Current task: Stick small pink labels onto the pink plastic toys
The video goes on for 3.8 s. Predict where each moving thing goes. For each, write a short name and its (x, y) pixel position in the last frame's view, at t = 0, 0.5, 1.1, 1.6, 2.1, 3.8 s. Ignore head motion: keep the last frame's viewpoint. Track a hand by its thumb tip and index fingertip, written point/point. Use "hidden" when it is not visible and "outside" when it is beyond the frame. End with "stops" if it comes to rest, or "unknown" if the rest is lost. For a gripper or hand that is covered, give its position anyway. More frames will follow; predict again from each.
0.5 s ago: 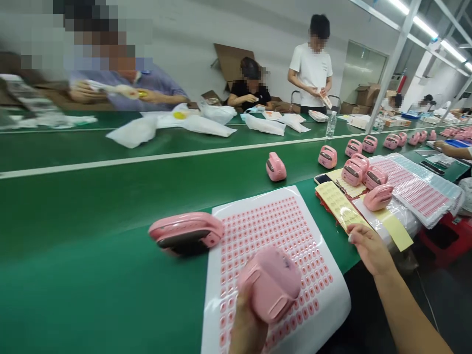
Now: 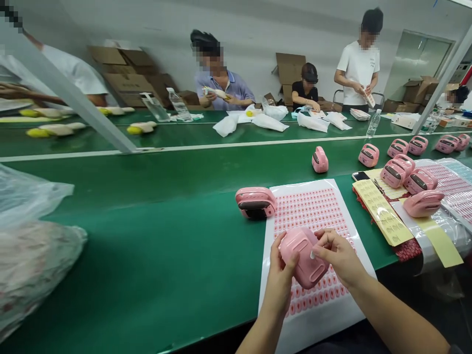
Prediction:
pink plastic toy with handle and cartoon print: (303, 257) (301, 257) (299, 257) (293, 256) (288, 258) (290, 264)
left hand: (293, 247)/(283, 233) (291, 246)/(283, 234) (288, 246)/(282, 235) (271, 250)/(281, 237) (271, 253)/(273, 238) (275, 260)/(289, 240)
right hand: (309, 249)/(315, 253) (305, 249)/(311, 254) (304, 248)/(309, 252) (345, 257)/(345, 235) (352, 289)/(342, 273) (307, 262)/(320, 234)

